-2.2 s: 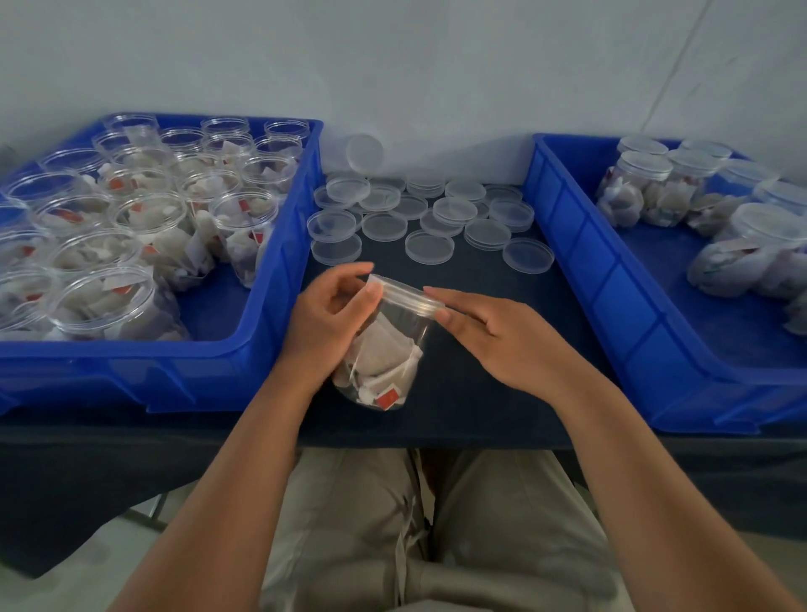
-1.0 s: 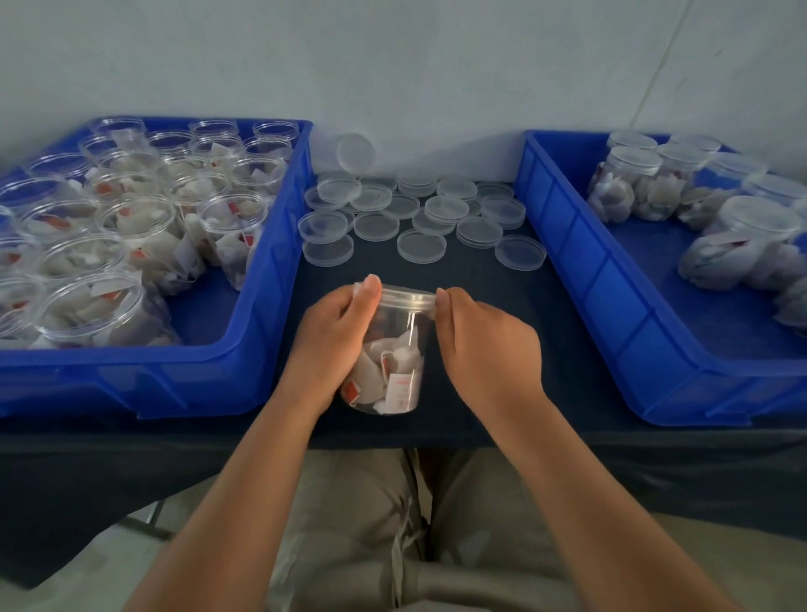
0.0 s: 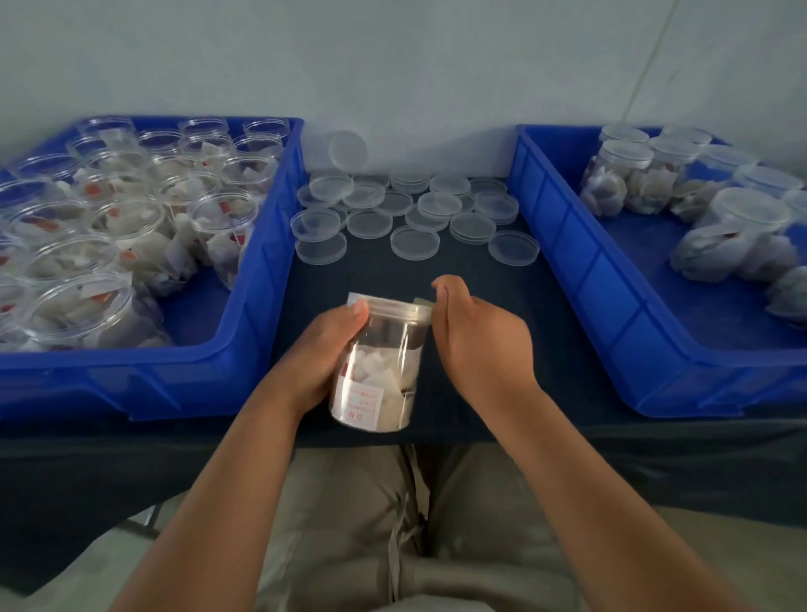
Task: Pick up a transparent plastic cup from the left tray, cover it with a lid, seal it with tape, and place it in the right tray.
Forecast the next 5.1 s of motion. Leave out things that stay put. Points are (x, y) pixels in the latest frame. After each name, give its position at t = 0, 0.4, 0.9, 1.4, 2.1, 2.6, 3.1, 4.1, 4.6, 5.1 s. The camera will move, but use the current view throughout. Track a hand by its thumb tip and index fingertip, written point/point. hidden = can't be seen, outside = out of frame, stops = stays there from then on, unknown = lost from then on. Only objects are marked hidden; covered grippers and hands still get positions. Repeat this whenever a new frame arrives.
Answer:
clear lidded cup of tea bags: (381, 365) (385, 355) (358, 349) (374, 370) (366, 353) (360, 355) (311, 373) (289, 471) (374, 353) (376, 334)
roll of clear yellowish tape: (441, 310) (443, 303) (439, 331) (431, 309) (432, 310) (433, 310) (412, 259) (467, 240) (460, 305) (458, 321)
left hand: (372, 302)/(396, 315) (415, 313)/(361, 262) (384, 292)/(361, 270) (366, 302)/(390, 311) (427, 313)/(361, 260) (408, 312)/(372, 267) (333, 313)/(307, 281) (307, 486)/(302, 357) (404, 300)/(365, 270) (406, 281)/(369, 247)
right hand: (440, 299)/(443, 300) (438, 302)/(449, 300) (444, 281)/(431, 292) (429, 285)/(433, 318) (419, 290)/(425, 302) (435, 288)/(425, 258) (398, 287)/(388, 288) (445, 257)/(450, 268) (416, 339)/(416, 336) (430, 298)/(412, 285)

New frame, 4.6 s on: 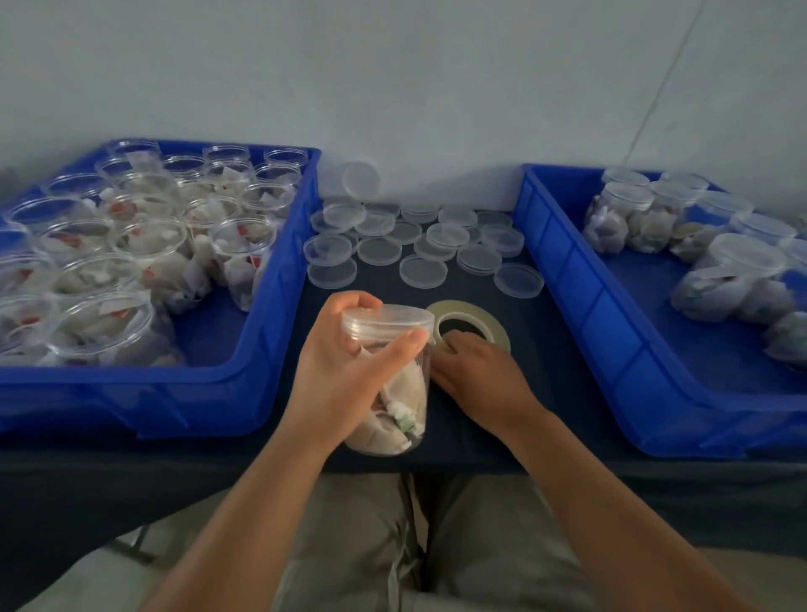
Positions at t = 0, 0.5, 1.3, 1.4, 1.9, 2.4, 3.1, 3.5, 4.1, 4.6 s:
clear lidded cup of tea bags: (386, 381) (388, 363) (408, 372) (424, 351) (659, 207) (630, 268) (657, 232) stops
clear cup of red-tagged tea bags: (246, 261) (246, 261) (246, 261) (246, 261) (246, 261) (246, 261) (246, 261) (246, 261) (249, 259) (211, 192)
left hand: (420, 333)/(381, 300) (421, 315)/(386, 278) (376, 267)/(417, 282) (390, 248)/(431, 251) (669, 166)/(664, 148) (623, 250)/(626, 239) (625, 241)/(622, 250) (526, 279)/(524, 284) (232, 248)/(250, 226) (251, 195)/(211, 195)
right hand: (423, 367)/(423, 364) (441, 329)/(423, 314) (465, 317)/(446, 283) (473, 298)/(456, 265) (634, 211)/(655, 191) (609, 267)/(632, 252) (639, 199)/(667, 183) (522, 228)/(504, 231) (392, 353)/(394, 354) (421, 338)/(417, 341)

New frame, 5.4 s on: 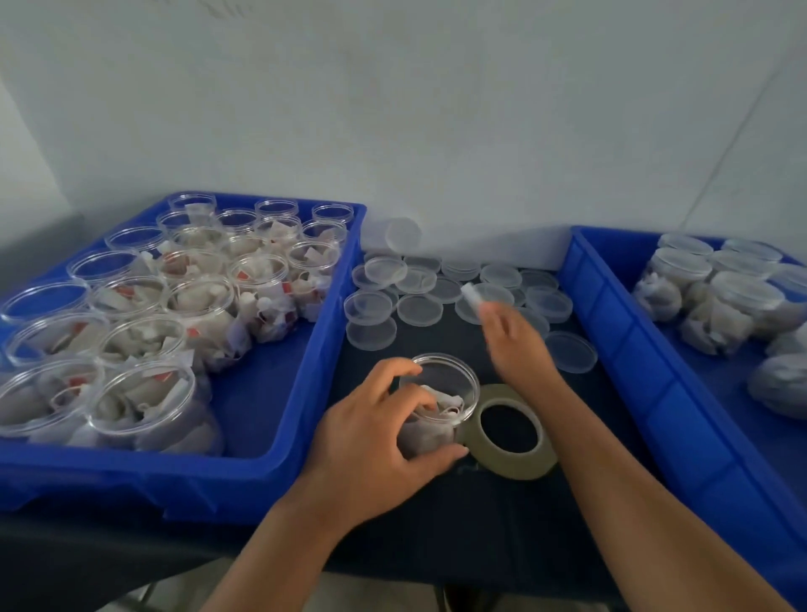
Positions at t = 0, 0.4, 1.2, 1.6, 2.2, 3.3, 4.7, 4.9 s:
roll of clear yellowish tape: (509, 430) (509, 430) (509, 430) (509, 430) (509, 430) (509, 430) (513, 453) (500, 453)
clear cup of red-tagged tea bags: (432, 406) (449, 452) (432, 455) (442, 497) (445, 539) (448, 493) (408, 455) (408, 455)
translucent round plastic lid: (487, 300) (479, 378) (436, 405) (447, 432) (455, 459) (449, 439) (401, 404) (401, 404)
left hand: (467, 455)/(437, 410) (522, 403)/(501, 296) (507, 450)/(465, 378) (483, 462)/(501, 424) (501, 500)/(501, 470) (503, 471)/(455, 385) (508, 456)/(502, 436) (493, 450)/(491, 445)
right hand: (481, 306)/(474, 316) (501, 356)/(474, 333) (389, 448)/(423, 400) (402, 492)/(414, 422) (407, 526)/(419, 444) (395, 502)/(434, 426) (541, 491)/(525, 501) (499, 488)/(501, 459)

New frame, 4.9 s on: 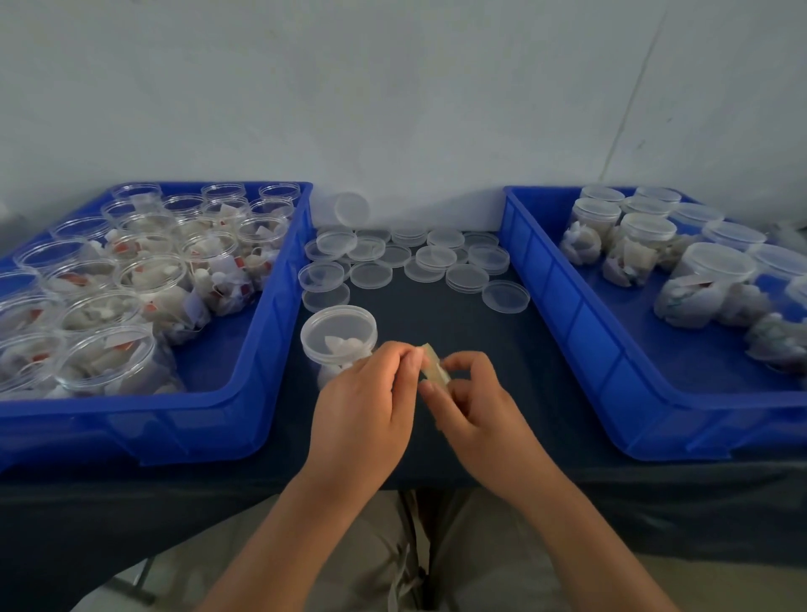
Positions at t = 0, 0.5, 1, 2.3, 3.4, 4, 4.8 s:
roll of clear yellowish tape: (436, 374) (432, 370) (440, 360) hidden hidden (419, 357) (428, 357)
clear cup of red-tagged tea bags: (339, 356) (339, 356) (339, 356) (357, 379) (351, 385) (345, 397) (359, 387)
translucent round plastic lid: (339, 332) (339, 332) (339, 332) (366, 332) (358, 335) (356, 346) (366, 338)
left hand: (412, 352)/(418, 356) (432, 367)/(409, 365) (335, 343)/(325, 343) (373, 336)/(360, 312) (377, 340)/(349, 322) (340, 337)/(350, 321) (397, 341)/(345, 306)
right hand: (422, 384)/(429, 369) (424, 370)/(400, 373) (428, 357)/(418, 375) (397, 330)/(393, 373) (386, 346)/(384, 367) (405, 343)/(390, 326) (403, 348)/(395, 317)

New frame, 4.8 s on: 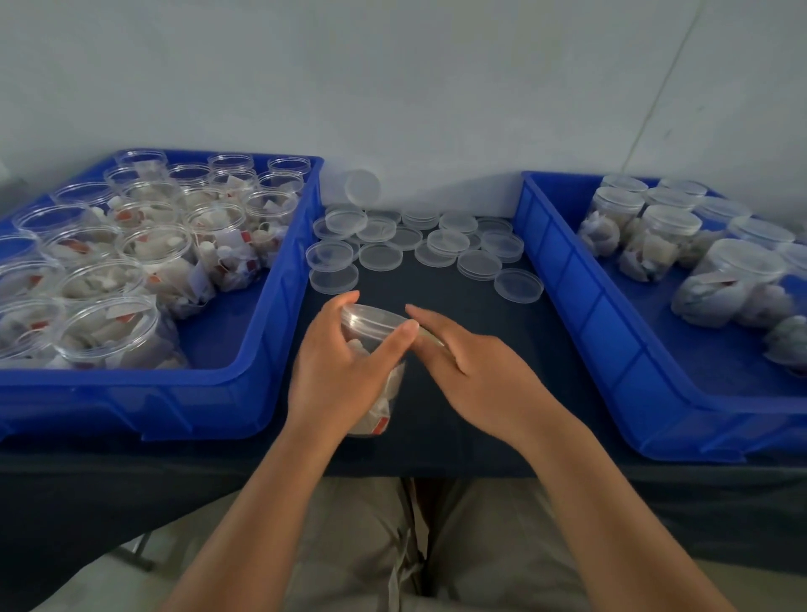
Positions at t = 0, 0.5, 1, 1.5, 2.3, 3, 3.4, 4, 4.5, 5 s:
roll of clear yellowish tape: (443, 344) (437, 328) (441, 334) (445, 340) (445, 337) (445, 334) (441, 340) (436, 350) (433, 339) (429, 327)
left hand: (412, 326)/(357, 287) (368, 312)/(376, 306) (410, 312)/(366, 294) (397, 305)/(368, 288) (436, 347)/(367, 294) (395, 328)/(399, 319) (369, 312)/(371, 290) (408, 323)/(368, 285) (383, 323)/(397, 324) (415, 338)/(373, 306)
right hand: (417, 334)/(409, 301) (437, 306)/(430, 317) (432, 315)/(435, 338) (449, 312)/(437, 309) (432, 309)/(422, 325) (442, 306)/(423, 301) (438, 311)/(421, 314) (443, 315)/(417, 309) (433, 316)/(414, 312) (434, 315)/(416, 303)

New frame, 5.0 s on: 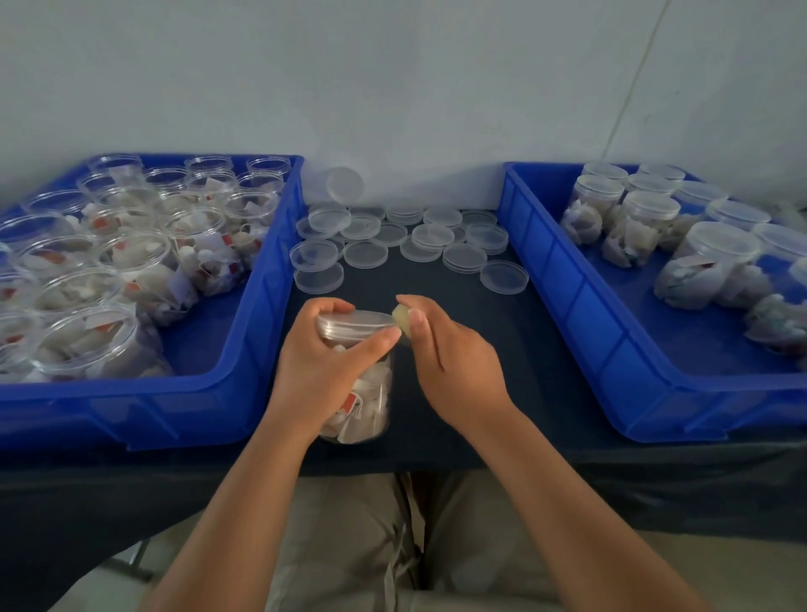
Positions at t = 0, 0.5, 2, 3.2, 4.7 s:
roll of clear yellowish tape: (414, 322) (434, 296) (435, 349) stops
clear cup of red-tagged tea bags: (356, 379) (357, 405) (368, 362) (595, 180) (579, 203)
translucent round plastic lid: (357, 324) (353, 339) (364, 301) (634, 132) (585, 173)
left hand: (398, 334)/(356, 304) (377, 343)/(353, 322) (392, 305)/(361, 277) (367, 287)/(391, 277) (615, 265)/(615, 265)
right hand: (417, 310)/(400, 299) (420, 324)/(416, 338) (431, 284)/(391, 266) (578, 174)/(612, 104) (568, 165)/(570, 154)

